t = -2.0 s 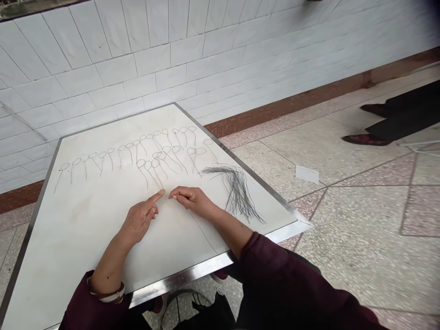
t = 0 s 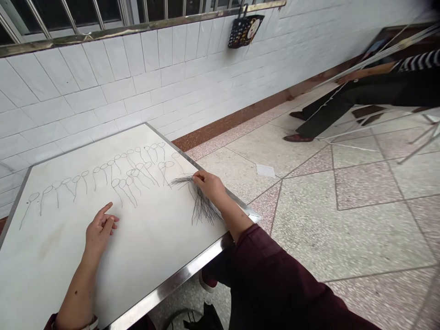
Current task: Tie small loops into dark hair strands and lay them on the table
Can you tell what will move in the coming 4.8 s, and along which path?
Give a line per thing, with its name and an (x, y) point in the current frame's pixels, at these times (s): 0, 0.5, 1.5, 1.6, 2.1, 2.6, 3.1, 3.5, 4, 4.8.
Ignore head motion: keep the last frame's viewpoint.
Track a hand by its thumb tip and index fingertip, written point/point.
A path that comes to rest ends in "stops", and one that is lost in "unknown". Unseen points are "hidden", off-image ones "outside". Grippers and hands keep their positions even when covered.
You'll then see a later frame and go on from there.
looped dark strand: (117, 190) (117, 190) (133, 216) (135, 219) (135, 236) (149, 238) (158, 234) (160, 230) (157, 219) (162, 225)
left hand: (114, 215)/(111, 204) (110, 198)/(100, 191) (130, 231)/(117, 215) (133, 236)/(118, 217) (126, 228)/(121, 217) (128, 231)/(126, 214) (127, 238)/(126, 217) (129, 240)/(130, 216) (106, 214)/(105, 200) (134, 221)/(136, 203)
right hand: (194, 177)/(193, 180) (169, 198)/(164, 198) (136, 210)/(134, 208) (134, 210)/(133, 210) (130, 222)/(133, 224) (134, 218)/(130, 219) (140, 223)/(134, 225) (144, 220)/(137, 224) (148, 209)/(142, 211) (148, 214)/(141, 217)

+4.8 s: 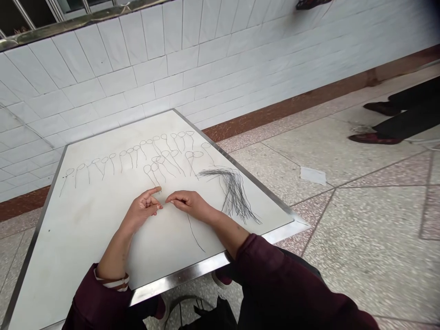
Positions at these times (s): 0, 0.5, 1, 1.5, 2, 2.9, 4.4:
looped dark strand: (186, 214) (184, 212) (189, 207) (181, 215) (180, 219) (177, 220) (162, 207)
left hand: (160, 205)/(161, 189) (162, 205)/(161, 186) (142, 196)/(142, 183) (161, 201)/(160, 188) (160, 203)/(163, 189) (159, 203)/(161, 188) (156, 201)/(155, 188)
right hand: (174, 201)/(166, 203) (172, 201)/(164, 202) (178, 191)/(172, 193) (169, 201)/(166, 198) (170, 202)/(166, 203) (169, 202)/(164, 203) (164, 209)/(162, 207)

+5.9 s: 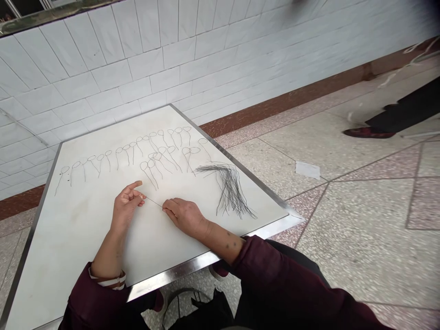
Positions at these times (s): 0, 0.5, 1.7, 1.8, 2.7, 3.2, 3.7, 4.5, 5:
looped dark strand: (157, 204) (157, 203) (156, 203) (157, 202) (155, 199) (158, 205) (181, 208) (220, 190) hidden
left hand: (145, 195)/(142, 183) (134, 191)/(131, 182) (135, 193)/(132, 183) (135, 192)/(131, 183) (138, 193)/(134, 184) (148, 198)/(146, 185) (138, 188)/(139, 180) (137, 189)/(137, 184) (135, 189)/(133, 182)
right hand: (166, 208)/(165, 209) (174, 211)/(174, 213) (182, 212)/(175, 212) (182, 210)/(177, 208) (167, 203)/(164, 207) (158, 206)/(160, 206) (171, 193)/(173, 195) (224, 173)/(225, 178) (171, 186)/(166, 185)

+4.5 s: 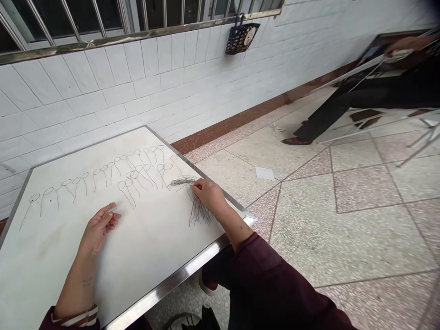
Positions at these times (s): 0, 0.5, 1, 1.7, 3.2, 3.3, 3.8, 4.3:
looped dark strand: (125, 193) (125, 193) (121, 195) (122, 221) (128, 223) (129, 223) (138, 222) (154, 220)
left hand: (114, 211)/(114, 205) (111, 211)/(110, 203) (112, 210)/(112, 203) (105, 208)/(102, 200) (125, 213)/(120, 202) (125, 213)/(119, 202) (123, 213)/(121, 199) (127, 218)/(130, 201)
right hand: (193, 187)/(194, 191) (147, 204)/(143, 203) (134, 206)/(134, 207) (121, 224)/(126, 224) (126, 210)/(127, 208) (125, 210)/(128, 208) (131, 206)/(126, 204) (142, 205)/(137, 207)

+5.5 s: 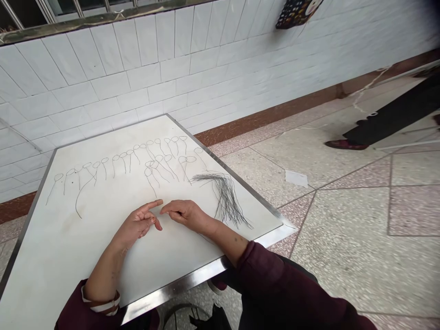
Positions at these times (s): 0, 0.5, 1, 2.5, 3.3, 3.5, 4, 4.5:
looped dark strand: (180, 220) (179, 208) (176, 207) (178, 231) (161, 212) (158, 212) (152, 213) (153, 212)
left hand: (157, 216)/(161, 202) (145, 215)/(149, 200) (152, 209)/(149, 192) (151, 212)/(159, 198) (152, 207)/(143, 191) (152, 208)/(144, 192) (148, 207)/(143, 194) (146, 206)/(140, 193)
right hand: (169, 212)/(160, 214) (177, 201)/(168, 203) (173, 201)/(165, 201) (166, 208)/(163, 209) (161, 211)/(160, 213) (160, 212)/(158, 215) (162, 219)/(149, 212) (159, 214)/(155, 212)

